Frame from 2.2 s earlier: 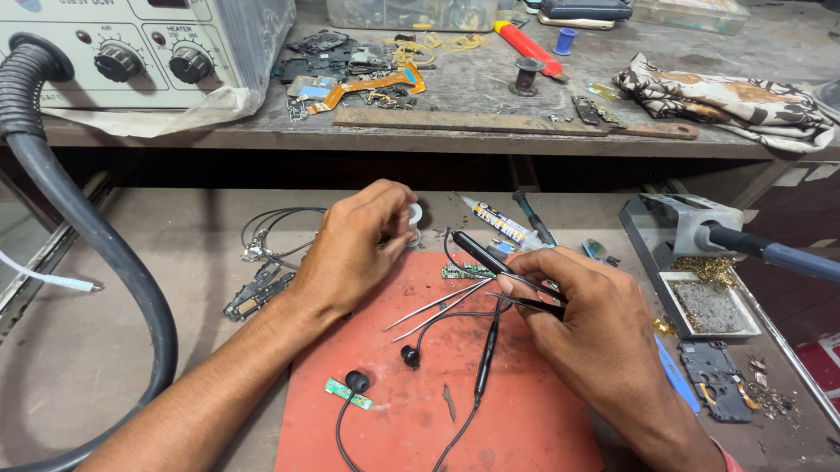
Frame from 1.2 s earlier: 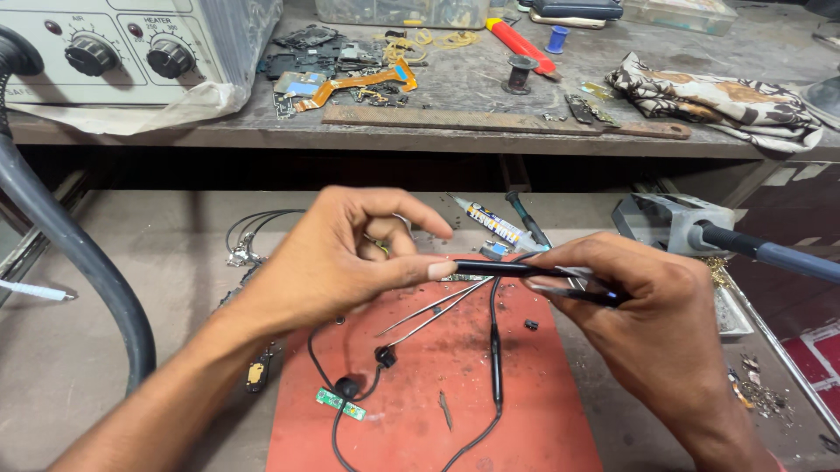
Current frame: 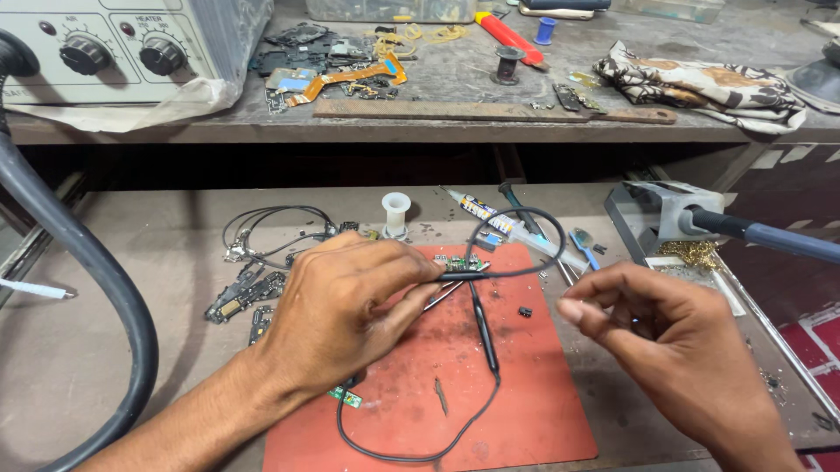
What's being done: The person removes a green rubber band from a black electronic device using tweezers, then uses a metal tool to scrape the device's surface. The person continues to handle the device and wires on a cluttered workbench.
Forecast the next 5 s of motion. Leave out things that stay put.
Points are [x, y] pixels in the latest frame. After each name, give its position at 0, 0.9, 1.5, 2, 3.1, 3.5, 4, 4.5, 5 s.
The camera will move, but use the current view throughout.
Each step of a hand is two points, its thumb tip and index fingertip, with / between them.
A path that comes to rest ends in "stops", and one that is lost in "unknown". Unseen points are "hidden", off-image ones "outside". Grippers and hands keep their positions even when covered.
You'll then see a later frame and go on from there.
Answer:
black neckband earphones: [457, 275] [425, 247] [416, 250] [418, 251] [422, 260] [414, 267] [401, 275] [437, 270] [438, 274]
black-handled tweezers: [519, 294] [458, 302] [452, 301] [463, 313] [452, 307] [589, 275] [601, 295] [631, 255] [616, 302]
silver tweezers: [442, 295] [442, 295] [442, 295] [402, 326] [434, 322] stops
left hand: [426, 296]/[430, 280] [413, 265]/[413, 244] [406, 265]/[408, 244] [404, 269]/[404, 244] [407, 275]/[412, 256] [395, 288]/[403, 258] [395, 296]/[391, 261] [426, 292]/[426, 258] [426, 296]/[428, 262]
right hand: [582, 317]/[578, 308] [477, 319]/[461, 288] [466, 319]/[440, 284] [462, 330]/[449, 299] [451, 321]/[435, 298] [547, 290]/[549, 291] [569, 317]/[575, 318] [591, 266]/[588, 261] [595, 321]/[608, 315]

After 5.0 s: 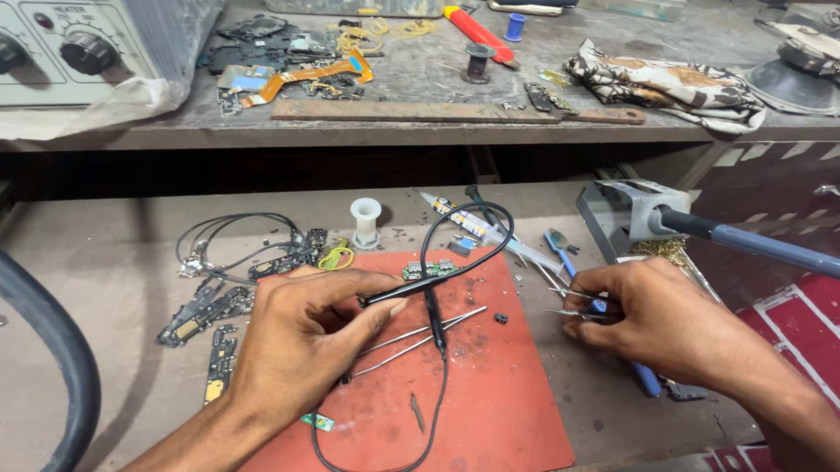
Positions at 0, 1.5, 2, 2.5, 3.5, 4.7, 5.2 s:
black neckband earphones: [404, 288] [399, 285] [392, 275] [373, 255] [353, 234] [436, 309] [403, 299]
black-handled tweezers: [587, 305] [588, 309] [524, 314] [475, 264] [498, 272] [313, 223] [356, 198]
green circuit board with USB ports: [428, 270] [428, 270] [428, 270] [428, 270] [483, 275] [268, 255] [223, 292]
left hand: [393, 312]/[394, 275] [389, 310]/[388, 274] [378, 296]/[377, 264] [360, 276]/[355, 250] [342, 258]/[343, 235] [420, 331]/[411, 320] [398, 314]/[394, 302]
right hand: [567, 326]/[580, 319] [564, 335]/[570, 315] [506, 330]/[503, 304] [471, 282]/[470, 263] [510, 292]/[518, 268] [322, 260]/[321, 233] [358, 232]/[344, 209]

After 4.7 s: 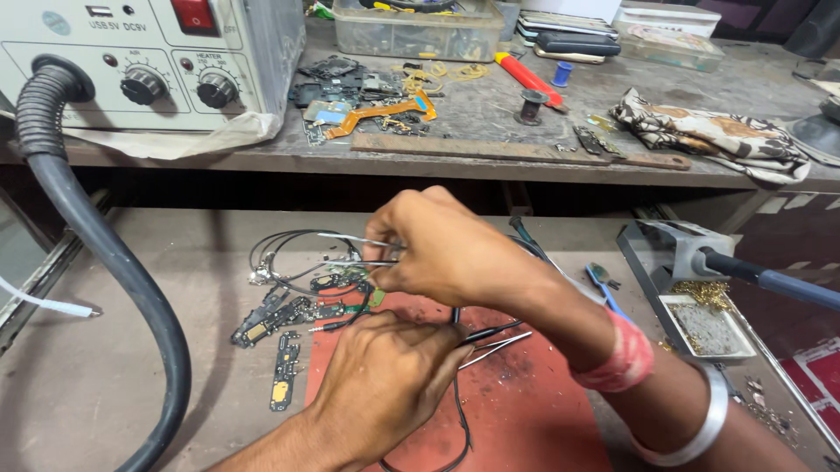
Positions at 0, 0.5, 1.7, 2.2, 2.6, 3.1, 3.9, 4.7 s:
black neckband earphones: [478, 336] [445, 325] [450, 332] [431, 319] [409, 269] [451, 325] [414, 267] [405, 272]
black-handled tweezers: [370, 250] [408, 229] [430, 269] [435, 259] [563, 323] [559, 373] [510, 419] [515, 328]
silver tweezers: [496, 347] [496, 347] [496, 347] [496, 347] [496, 347] [496, 347] [467, 259] [455, 264]
green circuit board with USB ports: [344, 278] [308, 311] stops
left hand: [462, 356]/[453, 345] [441, 338]/[436, 327] [448, 347]/[449, 324] [438, 331]/[441, 306] [402, 285]/[395, 278] [468, 387]/[451, 339] [416, 299]/[420, 300] [415, 305]/[416, 303]
right hand: [377, 284]/[376, 260] [408, 260]/[395, 238] [437, 298]/[425, 260] [415, 284]/[420, 253] [549, 341]/[543, 326] [558, 393]/[544, 347] [501, 440]/[499, 403] [517, 347]/[504, 323]

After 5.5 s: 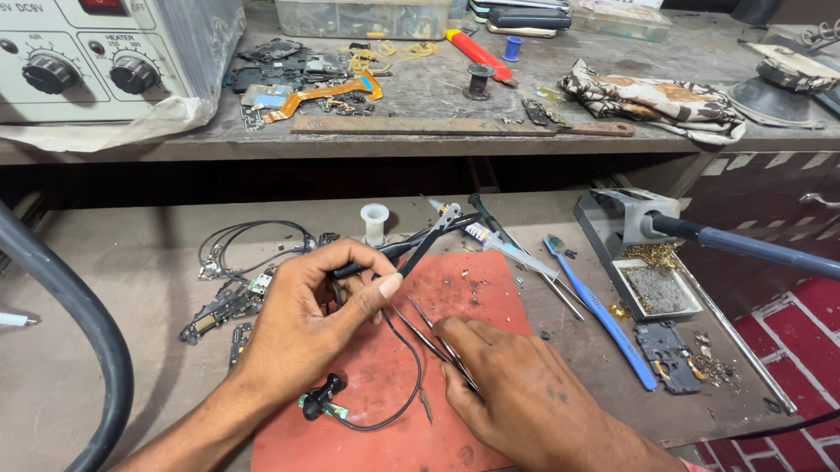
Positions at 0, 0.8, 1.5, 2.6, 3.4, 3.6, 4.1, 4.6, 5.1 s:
black neckband earphones: [383, 254] [411, 274] [412, 284] [404, 278] [406, 278] stops
black-handled tweezers: [450, 354] [411, 341] [466, 338] [455, 328] [455, 323] [484, 302] [483, 304] [454, 313] [469, 316]
silver tweezers: [427, 243] [450, 286] [449, 297] [445, 285] [445, 287] [446, 286] [448, 288] stops
left hand: [396, 286]/[392, 287] [411, 315]/[407, 308] [415, 325]/[410, 314] [410, 315]/[407, 306] [411, 316]/[406, 306] [409, 316]/[407, 309] stops
right hand: [451, 375]/[445, 332] [427, 393]/[408, 347] [475, 374]/[455, 334] [475, 387]/[453, 340] [466, 368]/[455, 336] [499, 348]/[488, 320] [494, 355]/[481, 322] [473, 365]/[462, 337] [481, 360]/[468, 329]

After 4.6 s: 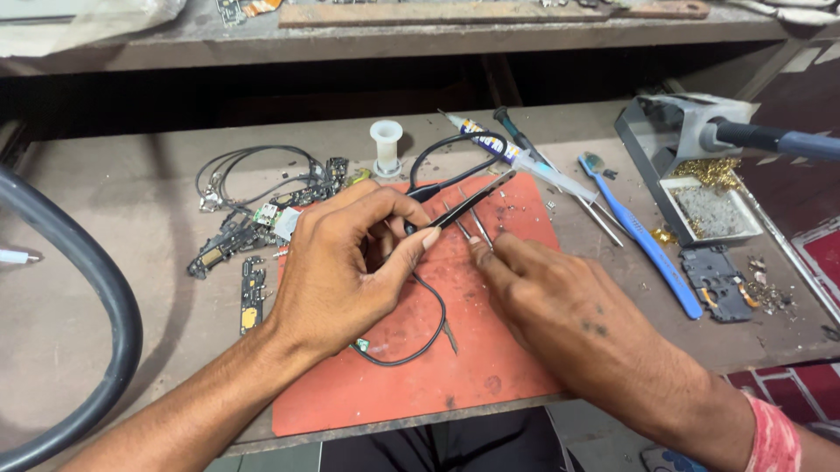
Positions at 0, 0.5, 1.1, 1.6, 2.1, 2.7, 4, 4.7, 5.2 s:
black-handled tweezers: [475, 232] [491, 236] [525, 217] [516, 227] [511, 227] [528, 230] [546, 237] [562, 223] [544, 249]
right hand: [496, 289]/[484, 259] [505, 284]/[491, 250] [539, 264]/[528, 229] [532, 269]/[518, 236] [538, 284]/[511, 241] [561, 300]/[525, 236] [580, 301]/[548, 242] [592, 291]/[565, 229] [602, 332]/[554, 263]

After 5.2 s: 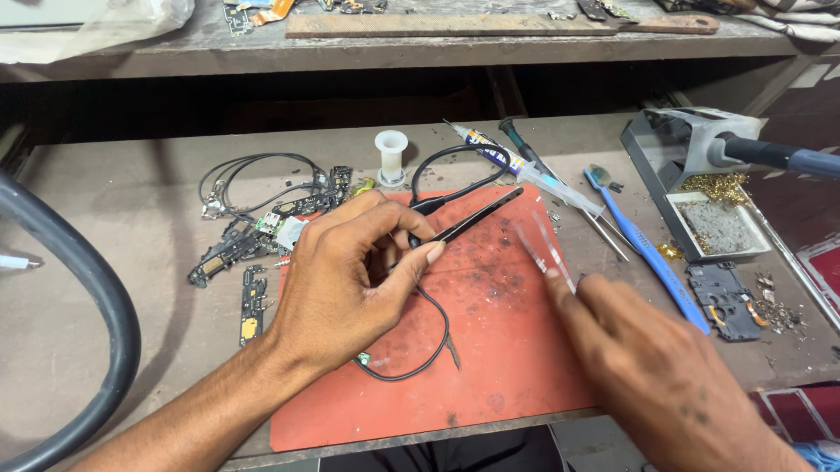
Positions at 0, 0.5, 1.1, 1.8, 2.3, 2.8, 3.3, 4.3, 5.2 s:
black neckband earphones: [425, 206] [424, 206] [429, 204] [434, 198] [429, 189] [436, 198] [422, 202] [419, 208] [418, 196]
black-handled tweezers: [550, 258] [537, 267] [584, 257] [514, 239] [554, 274] stops
silver tweezers: [476, 215] [476, 215] [480, 213] [474, 220] [477, 212] [470, 269] stops
left hand: [433, 250]/[427, 243] [430, 251]/[424, 242] [436, 250]/[427, 244] [438, 246]/[429, 235] [441, 239]/[435, 219] [431, 239]/[441, 218] [435, 241]/[442, 216] [413, 219]/[414, 199] [407, 208]/[404, 187]
right hand: [608, 342]/[560, 272] [595, 356]/[550, 284] [610, 332]/[592, 287] [550, 294]/[512, 249] [497, 221]/[463, 190] [487, 171]/[482, 170] [474, 158]/[457, 157] [458, 144]/[432, 152] [470, 181]/[442, 212]

